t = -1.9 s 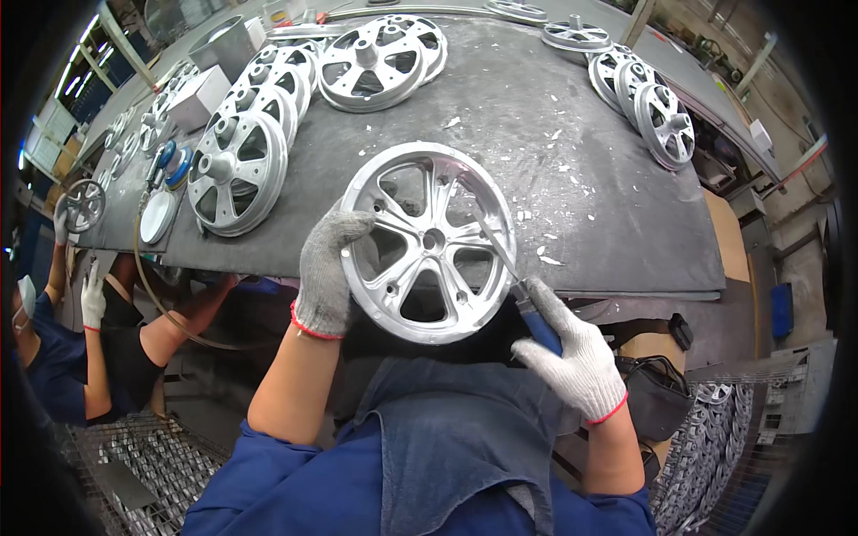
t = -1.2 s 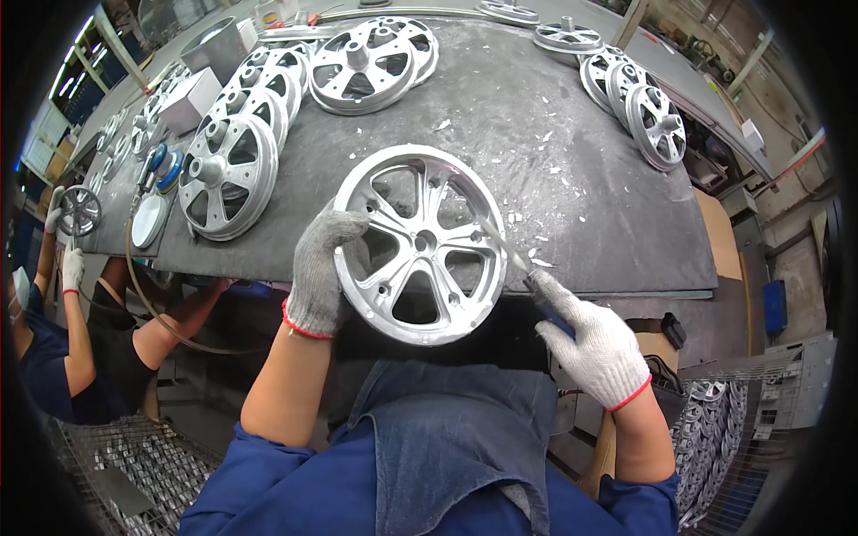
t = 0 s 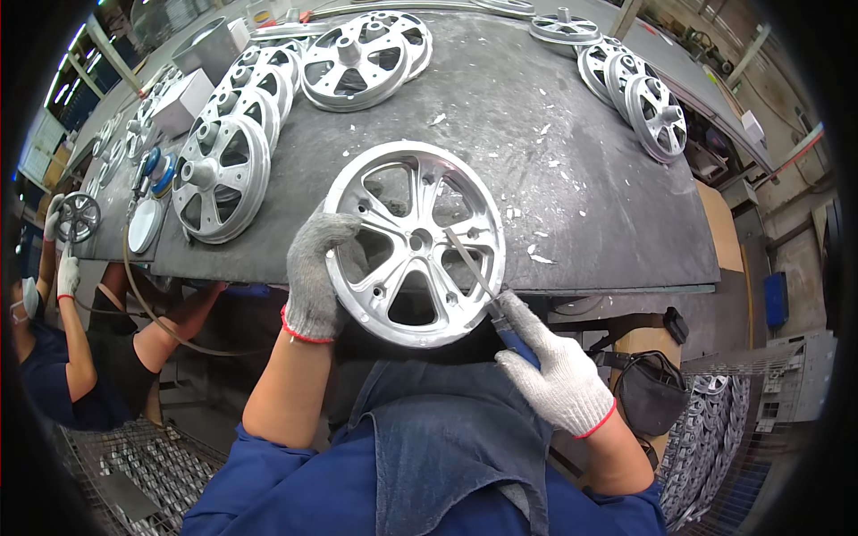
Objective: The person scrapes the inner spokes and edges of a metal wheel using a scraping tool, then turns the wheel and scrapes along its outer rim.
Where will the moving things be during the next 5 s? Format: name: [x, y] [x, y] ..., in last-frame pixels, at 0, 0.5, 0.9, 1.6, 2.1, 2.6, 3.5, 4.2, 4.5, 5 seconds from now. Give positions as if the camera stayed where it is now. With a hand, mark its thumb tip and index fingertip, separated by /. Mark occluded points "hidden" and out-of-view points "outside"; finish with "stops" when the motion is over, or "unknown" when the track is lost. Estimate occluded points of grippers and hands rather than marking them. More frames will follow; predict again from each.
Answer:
silver spoked metal wheel: [417, 243] [417, 248] [416, 254] [430, 228] [427, 232] [426, 234] [433, 207] [430, 216] stops
blue-handled scraping file tool: [503, 322] [509, 313] [499, 311] [498, 302] [465, 336] [463, 348] [469, 355] [476, 312] [512, 317] [487, 316]
left hand: [334, 219]/[346, 221] [344, 272]/[355, 224] [336, 225]/[349, 215] [353, 216]/[381, 183] [343, 245]/[354, 189] [346, 260]/[360, 202] [369, 227]/[379, 177] [351, 203]/[362, 195] [353, 215]/[370, 184] [355, 207]/[378, 181]
right hand: [503, 358]/[508, 294] [493, 371]/[508, 299] [494, 346]/[502, 286] [483, 360]/[507, 281] [469, 374]/[472, 309] [467, 386]/[471, 320] [485, 403]/[468, 341] [481, 355]/[481, 296] [497, 365]/[509, 287] [490, 356]/[488, 299]

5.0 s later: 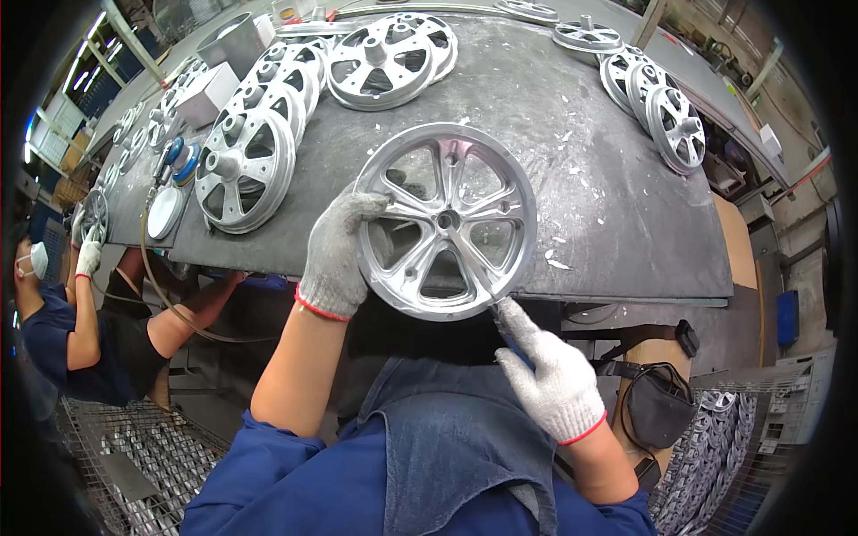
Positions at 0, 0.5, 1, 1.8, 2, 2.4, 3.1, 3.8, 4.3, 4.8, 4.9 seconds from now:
silver spoked metal wheel: [446, 221] [444, 226] [433, 230] [432, 247] [432, 250] [454, 215] [450, 218] [446, 223] [437, 230] [424, 239] [424, 244]
blue-handled scraping file tool: [501, 319] [526, 313] [503, 332] [495, 347] [486, 358] [535, 319] [494, 325] [526, 324] [493, 344] [519, 306] [507, 304]
left hand: [378, 205]/[401, 180] [356, 176]/[379, 159] [368, 237]/[369, 204] [360, 234]/[367, 188] [359, 231]/[370, 185] [375, 169]/[376, 140] [377, 201]/[395, 170] [367, 222]/[383, 188] [367, 237]/[384, 208] [339, 191]/[375, 186] [346, 202]/[376, 199]
right hand: [502, 358]/[504, 302] [516, 360]/[532, 293] [500, 382]/[511, 310] [495, 385]/[497, 326] [494, 400]/[496, 330] [523, 362]/[542, 294] [494, 359]/[503, 300] [513, 377]/[531, 311] [491, 388]/[506, 320] [510, 358]/[528, 286] [501, 351]/[511, 287]

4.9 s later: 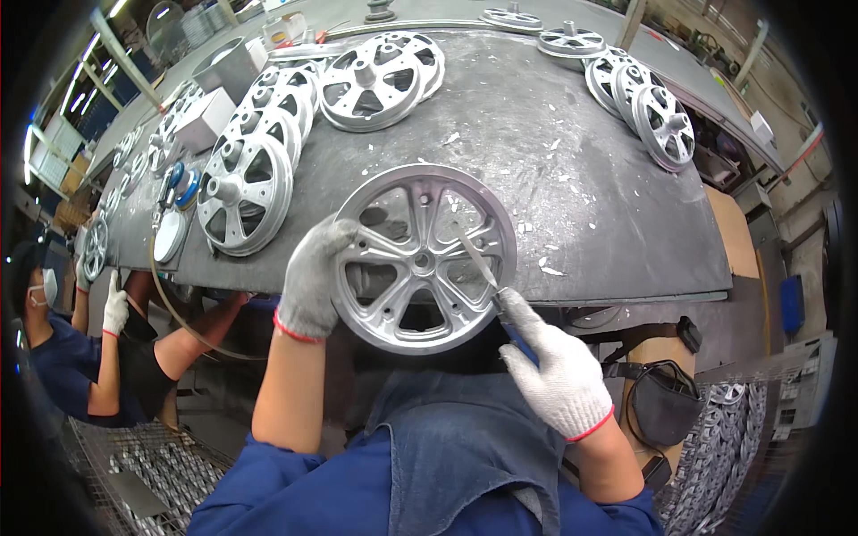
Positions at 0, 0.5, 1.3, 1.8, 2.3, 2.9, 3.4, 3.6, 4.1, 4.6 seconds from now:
silver spoked metal wheel: [422, 259] [425, 257] [443, 240] [443, 241] [437, 244] [440, 250] [432, 256] [432, 259] [436, 265] [434, 271]
blue-handled scraping file tool: [505, 312] [474, 304] [494, 276] [473, 292] [500, 299] [470, 307] [476, 301] [476, 299] [495, 294] [468, 317]
left hand: [344, 221]/[373, 217] [378, 304]/[377, 257] [386, 246]/[398, 216] [382, 247]/[402, 207] [380, 259]/[377, 225] [381, 246]/[397, 218] [366, 237]/[387, 217] [376, 255]/[397, 222] [374, 254]/[390, 225] [371, 278]/[390, 254]
right hand: [503, 358]/[509, 295] [483, 347]/[479, 287] [496, 321]/[502, 255] [488, 328]/[480, 273] [499, 357]/[502, 288] [483, 345]/[475, 279] [490, 341]/[482, 281] [492, 339]/[489, 279] [501, 346]/[503, 270] [489, 351]/[483, 288]

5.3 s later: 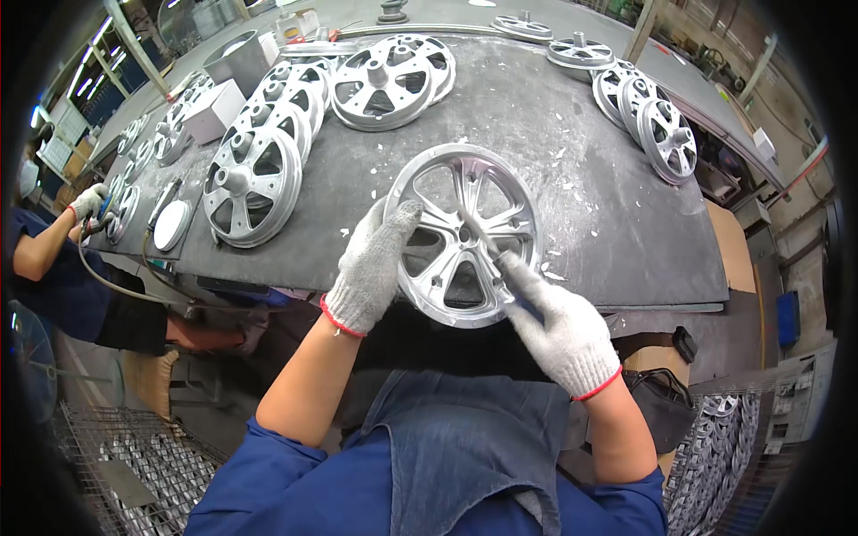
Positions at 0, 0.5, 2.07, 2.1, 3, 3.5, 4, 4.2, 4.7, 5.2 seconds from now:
silver spoked metal wheel: [464, 234] [451, 246] [469, 270] [471, 273] [452, 306] [453, 306] [453, 308] [454, 307] [452, 299] [448, 299]
blue-handled scraping file tool: [503, 277] [533, 320] [576, 346] [574, 352] [541, 351] [537, 349] stops
left hand: [409, 206]/[418, 199] [381, 257]/[401, 255] [477, 338]/[489, 305] [476, 343]/[488, 309] [449, 321]/[458, 275] [452, 319]/[460, 274] [454, 315]/[458, 277] [452, 312]/[456, 275] [451, 306]/[458, 270] [442, 303]/[437, 236]
right hand: [508, 314]/[509, 257] [533, 372]/[527, 298] [549, 395]/[580, 320] [552, 397]/[580, 323] [533, 384]/[545, 330] [535, 388]/[537, 334] [530, 385]/[536, 329] [536, 380]/[539, 326] [522, 391]/[529, 336] [528, 382]/[537, 327]

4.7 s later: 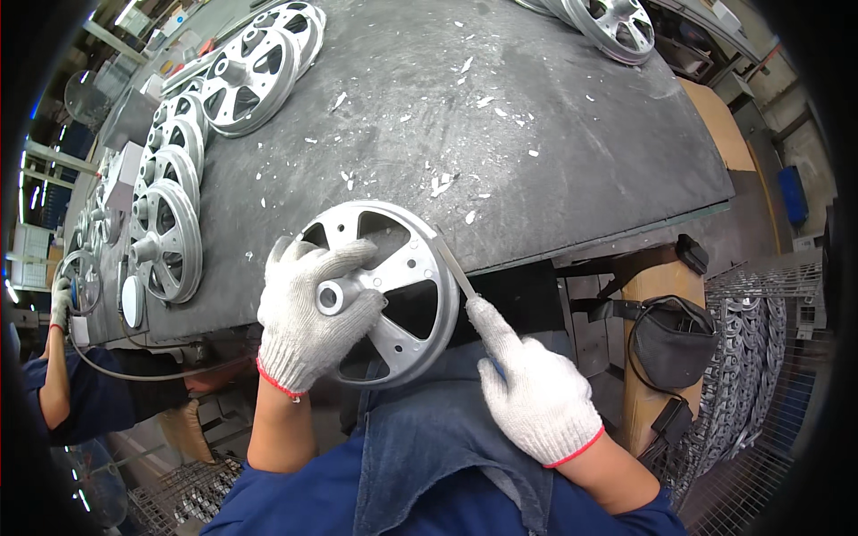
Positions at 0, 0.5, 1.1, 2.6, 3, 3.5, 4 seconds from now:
silver spoked metal wheel: [369, 292] [369, 291] [369, 291] [306, 310] [360, 277] [363, 284] [360, 285]
blue-handled scraping file tool: [483, 323] [488, 326] [482, 324] [558, 262] [522, 300] [484, 318] [488, 324]
left hand: [370, 301]/[367, 256] [364, 297]/[335, 224] [362, 294]/[334, 227] [286, 299]/[341, 242] [361, 281]/[358, 223] [362, 288]/[357, 228] [361, 290]/[354, 226]
right hand: [487, 370]/[479, 305] [487, 364]/[487, 292] [484, 372]/[476, 306] [536, 300]/[569, 218] [510, 340]/[522, 261] [489, 366]/[478, 299] [492, 365]/[478, 304]

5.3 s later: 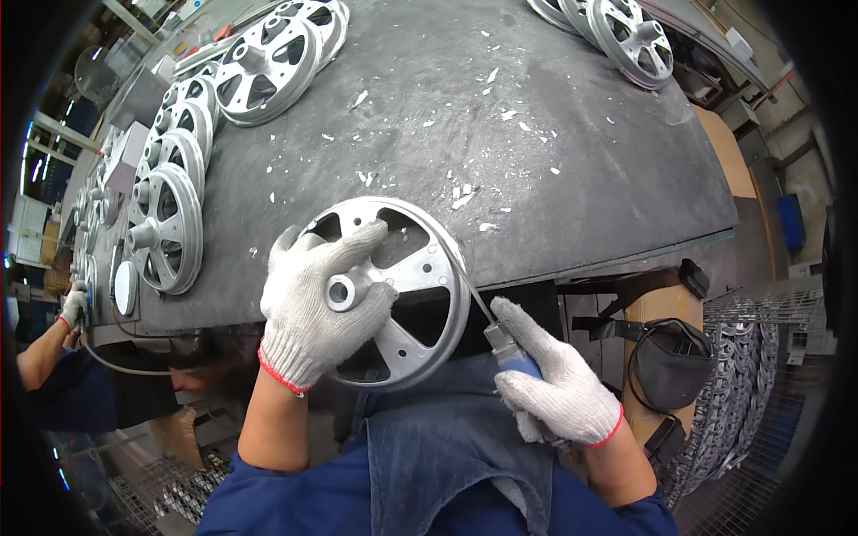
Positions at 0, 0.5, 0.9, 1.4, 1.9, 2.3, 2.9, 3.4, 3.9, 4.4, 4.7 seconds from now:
blue-handled scraping file tool: [501, 342] [520, 339] [506, 339] [492, 332] [493, 333] [499, 345] [493, 333] [497, 329] [520, 326] [493, 331] [496, 339]
left hand: [378, 293]/[375, 238] [386, 293]/[378, 237] [388, 289]/[387, 237] [384, 291]/[379, 237] [384, 292]/[380, 233] [380, 291]/[376, 234] [376, 293]/[374, 232] [375, 294]/[375, 233] [376, 283]/[352, 242] [378, 296]/[359, 270] [381, 296]/[363, 260]
right hand: [502, 385]/[496, 314] [521, 386]/[519, 314] [513, 394]/[501, 323] [495, 388]/[486, 315] [489, 383]/[486, 312] [493, 382]/[498, 302] [481, 382]/[492, 305] [490, 383]/[491, 313] [505, 373]/[517, 291] [492, 375]/[491, 308] [490, 377]/[492, 305]

